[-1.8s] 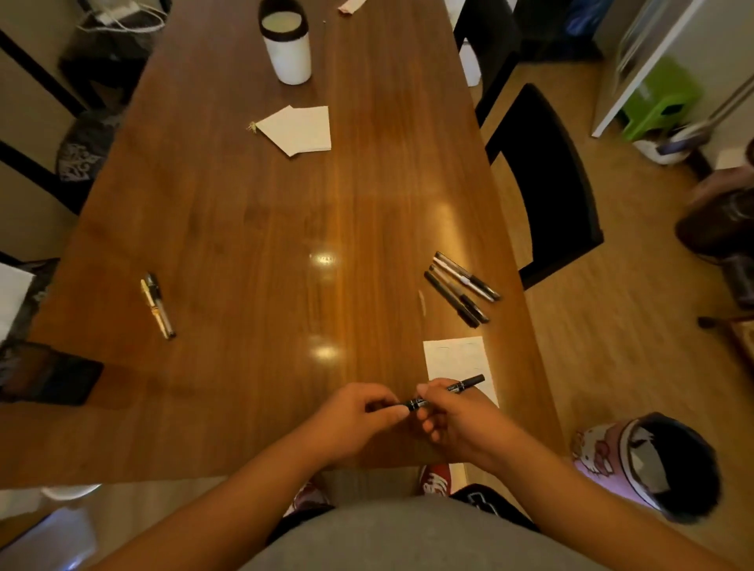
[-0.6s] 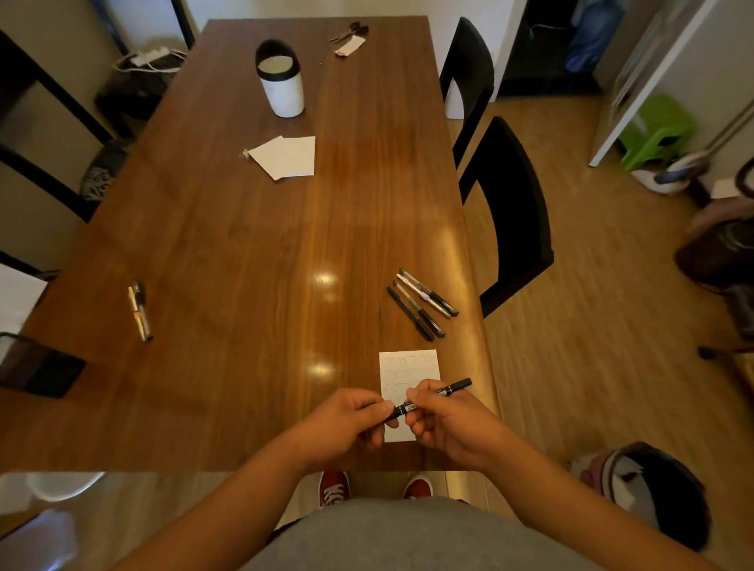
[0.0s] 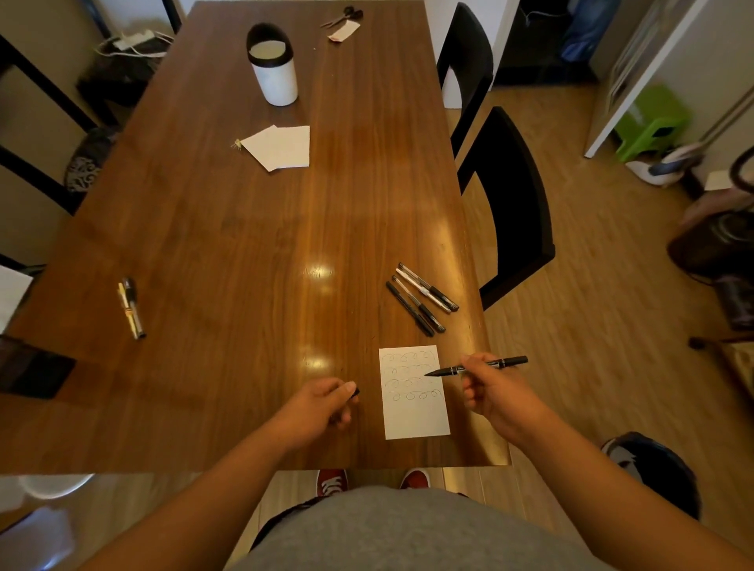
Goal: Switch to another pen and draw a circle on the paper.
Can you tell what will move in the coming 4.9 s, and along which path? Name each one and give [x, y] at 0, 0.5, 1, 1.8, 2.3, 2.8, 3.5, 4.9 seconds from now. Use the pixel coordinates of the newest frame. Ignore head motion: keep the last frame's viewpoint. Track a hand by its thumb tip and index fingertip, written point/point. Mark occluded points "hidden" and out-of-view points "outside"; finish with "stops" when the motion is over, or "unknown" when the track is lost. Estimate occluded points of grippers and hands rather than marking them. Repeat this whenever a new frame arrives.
black marker pen: [477, 367] [424, 405] [419, 410] [431, 409] [439, 402] [449, 407] [456, 401] [473, 407]
left hand: [352, 384]/[357, 404] [407, 463]/[410, 440] [407, 468]/[411, 443] [410, 467]/[411, 448] [415, 466]/[417, 443] [418, 467]/[422, 443] [426, 464]/[427, 440] [439, 461]/[440, 439]
right hand: [459, 358]/[458, 370] [412, 409]/[414, 404] [407, 412]/[408, 407] [421, 411]/[421, 405] [428, 404]/[430, 399] [440, 410]/[440, 405] [447, 404]/[448, 400] [464, 407]/[465, 406]

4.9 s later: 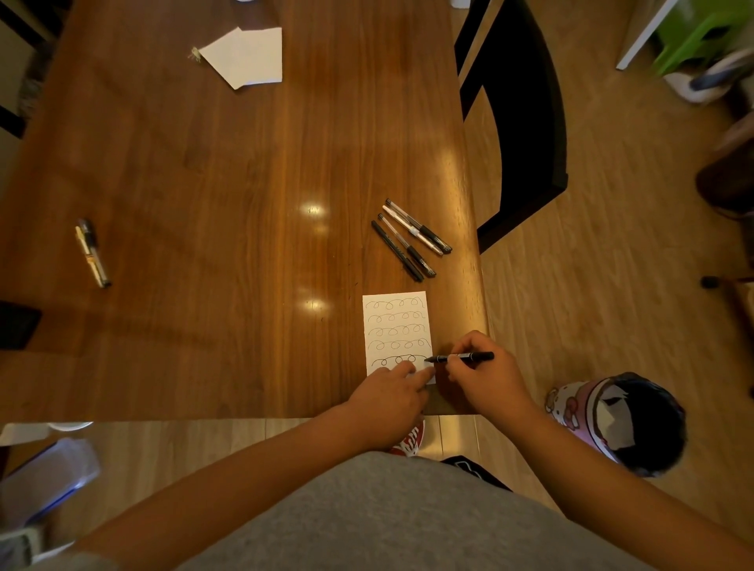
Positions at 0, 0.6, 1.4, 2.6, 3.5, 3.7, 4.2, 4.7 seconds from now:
black marker pen: [459, 358] [468, 355] [480, 363] [428, 282] [429, 218] stops
left hand: [423, 411]/[425, 389] [428, 409]/[426, 388] [423, 395]/[416, 378] [401, 310]/[413, 327] [380, 307]/[362, 262] [381, 307]/[361, 264] [351, 318]/[347, 317] [231, 390]/[229, 399]
right hand: [450, 358]/[451, 357] [457, 355]/[459, 355] [474, 357]/[472, 367] [416, 283]/[412, 297] [419, 218]/[426, 209] [417, 221]/[425, 214] [422, 274]/[423, 277] [337, 352]/[338, 358]

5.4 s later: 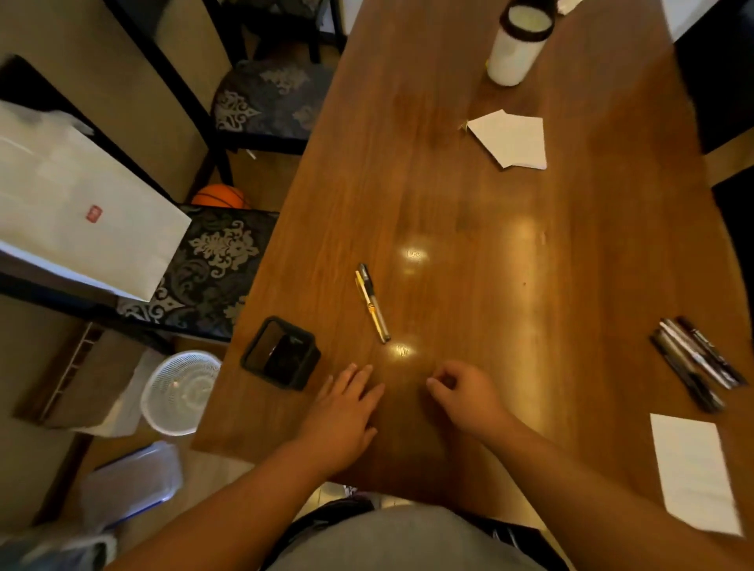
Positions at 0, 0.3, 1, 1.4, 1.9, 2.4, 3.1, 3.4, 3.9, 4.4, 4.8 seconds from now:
clear pen with black cap: [375, 301] [375, 301] [380, 303] [432, 361] [521, 452] [658, 470] outside outside outside [741, 528] [745, 523]
left hand: [376, 423]/[384, 376] [369, 424]/[381, 377] [368, 425]/[379, 381] [383, 418]/[384, 387] [489, 453]/[488, 441] [638, 485]/[624, 475] outside outside [711, 569]/[689, 553] outside/[672, 554] outside/[676, 555]
right hand: [427, 381]/[432, 388] [390, 319]/[396, 326] [387, 323]/[394, 324] [448, 380]/[448, 385] [559, 441]/[551, 454] [646, 460]/[637, 470] outside outside outside/[751, 509] [726, 526]/[734, 531] [730, 518]/[742, 525]

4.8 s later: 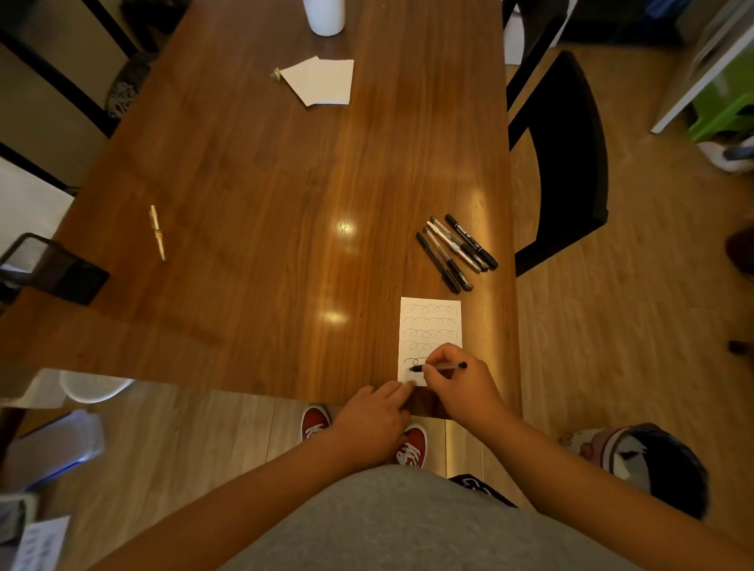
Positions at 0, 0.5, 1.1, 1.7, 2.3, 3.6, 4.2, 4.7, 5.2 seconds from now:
clear pen with black cap: [438, 367] [453, 377] [461, 368] [467, 380] [483, 375] [492, 381] [509, 377] [485, 389] [590, 454]
left hand: [408, 431]/[405, 411] [414, 430]/[408, 413] [419, 431]/[416, 409] [427, 424]/[422, 405] [431, 418]/[425, 402] [442, 416]/[430, 402] [442, 390]/[434, 388] [429, 394]/[423, 390] [534, 439]/[521, 445]
right hand: [423, 363]/[423, 365] [438, 372]/[438, 374] [446, 364]/[447, 367] [453, 375]/[455, 378] [470, 368]/[469, 371] [476, 375]/[478, 380] [496, 372]/[493, 373] [469, 378]/[460, 381] [574, 438]/[562, 441]

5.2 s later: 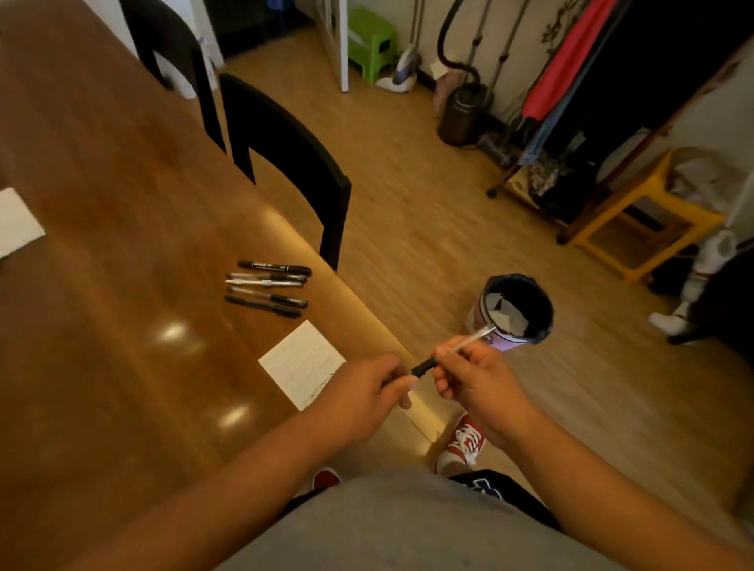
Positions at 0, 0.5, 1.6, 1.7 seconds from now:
clear pen with black cap: [450, 351] [610, 303] [509, 316] [500, 312]
left hand: [416, 376]/[412, 389] [586, 315]/[578, 326] [457, 336]/[452, 338] [455, 338]/[452, 339]
right hand: [435, 350]/[431, 359] [597, 303]/[593, 312] [514, 318]/[515, 326] [518, 318]/[518, 328]

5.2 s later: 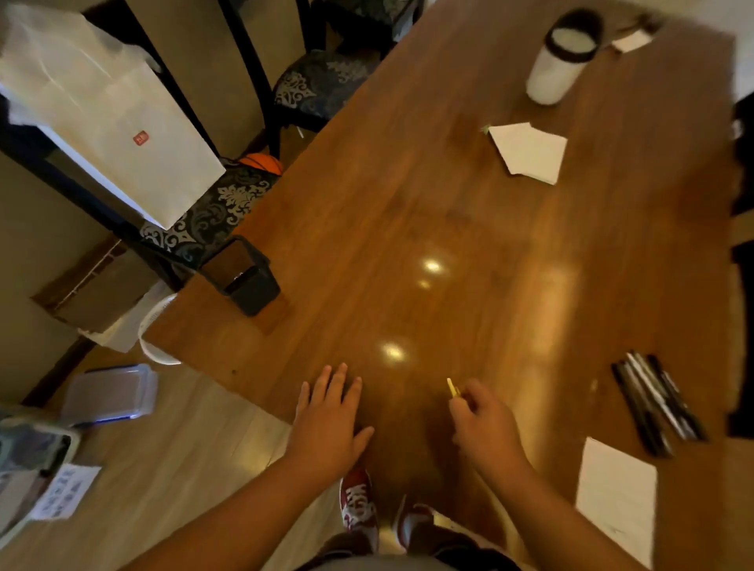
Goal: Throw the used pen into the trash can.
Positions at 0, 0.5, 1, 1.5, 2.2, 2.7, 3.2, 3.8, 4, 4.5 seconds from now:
gold pen: [455, 393] [565, 487] outside outside outside [637, 570] outside outside outside outside
left hand: [375, 422]/[360, 371] [487, 530]/[478, 503] outside/[575, 538] outside/[579, 537] outside/[579, 539] outside/[585, 541] outside/[599, 547] outside/[604, 554] outside/[606, 559] outside/[619, 558]
right hand: [453, 400]/[451, 409] [633, 523]/[616, 555] [708, 542]/outside [739, 568]/outside [629, 570]/outside [626, 561]/[631, 562] outside [641, 570]/outside outside outside

